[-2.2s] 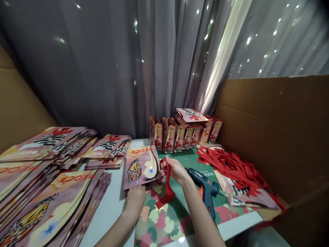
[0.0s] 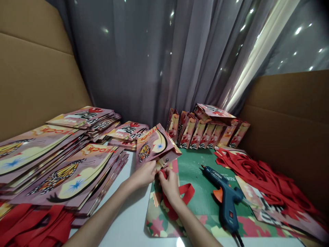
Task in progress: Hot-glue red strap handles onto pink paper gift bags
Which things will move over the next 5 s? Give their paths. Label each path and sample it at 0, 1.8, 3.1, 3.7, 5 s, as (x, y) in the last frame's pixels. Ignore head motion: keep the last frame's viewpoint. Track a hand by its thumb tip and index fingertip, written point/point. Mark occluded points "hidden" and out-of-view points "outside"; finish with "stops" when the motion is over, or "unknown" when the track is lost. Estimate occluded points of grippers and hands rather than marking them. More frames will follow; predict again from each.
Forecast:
pink butterfly paper gift bag: hidden (154, 147) (153, 149) (154, 150) (162, 157)
red strap handle: (184, 196) (212, 203) (171, 211) (172, 213) (178, 223)

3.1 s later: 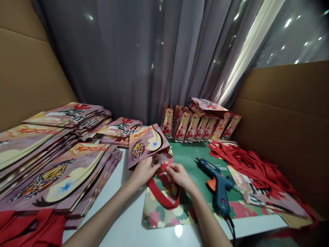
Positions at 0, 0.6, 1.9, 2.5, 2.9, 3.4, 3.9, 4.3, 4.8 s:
pink butterfly paper gift bag: (148, 145) (149, 146) (158, 153) stops
red strap handle: (167, 203) (169, 205) (175, 213) (178, 217) (163, 203) (182, 212) (168, 214) (177, 228) (177, 228)
blue hot glue gun: (219, 181) (219, 181) (219, 181) (219, 181) (219, 181) (219, 181) (219, 181) (219, 180) (229, 178)
left hand: (158, 164)/(153, 167) (158, 165)/(155, 167) (149, 178)/(153, 177) (144, 194)/(161, 185) (144, 194)/(161, 184) (140, 195)/(161, 183) stops
right hand: (163, 167)/(168, 176) (164, 164)/(165, 170) (172, 161)/(167, 155) (176, 153)/(171, 150) (171, 189)/(164, 183) (154, 217)/(149, 197) (174, 201)/(168, 187) (215, 190)/(225, 192) (217, 190)/(218, 184)

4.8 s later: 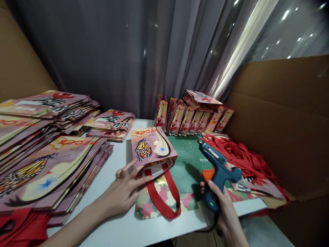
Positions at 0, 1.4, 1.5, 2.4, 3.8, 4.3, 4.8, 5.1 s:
blue hot glue gun: (220, 169) (168, 169) (167, 169) (178, 167) (177, 169) (186, 169) (171, 170) (171, 169)
right hand: (208, 180)/(209, 175) (174, 187)/(171, 181) (174, 187)/(170, 181) (184, 183)/(185, 180) (195, 177)/(189, 174) (194, 186)/(192, 182) (173, 187)/(172, 178) (174, 186)/(173, 177)

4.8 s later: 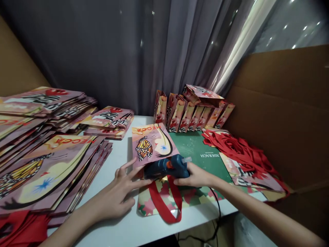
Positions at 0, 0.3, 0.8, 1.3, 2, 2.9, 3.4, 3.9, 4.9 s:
blue hot glue gun: (172, 167) (172, 166) (181, 164) (186, 161) (185, 161) (198, 166) (184, 166) (184, 163) (210, 173)
left hand: (128, 196)/(152, 182) (128, 196)/(152, 183) (130, 195)/(154, 181) (130, 196)/(154, 183) (135, 196)/(154, 182) (135, 198)/(156, 183) (135, 197)/(156, 183) (134, 198)/(156, 183) (136, 194)/(158, 181)
right hand: (175, 185)/(173, 175) (176, 183)/(175, 174) (184, 180)/(185, 175) (190, 177)/(197, 174) (193, 174)/(200, 174) (195, 184)/(203, 184) (185, 183)/(193, 182) (189, 180)/(198, 175) (207, 187)/(216, 190)

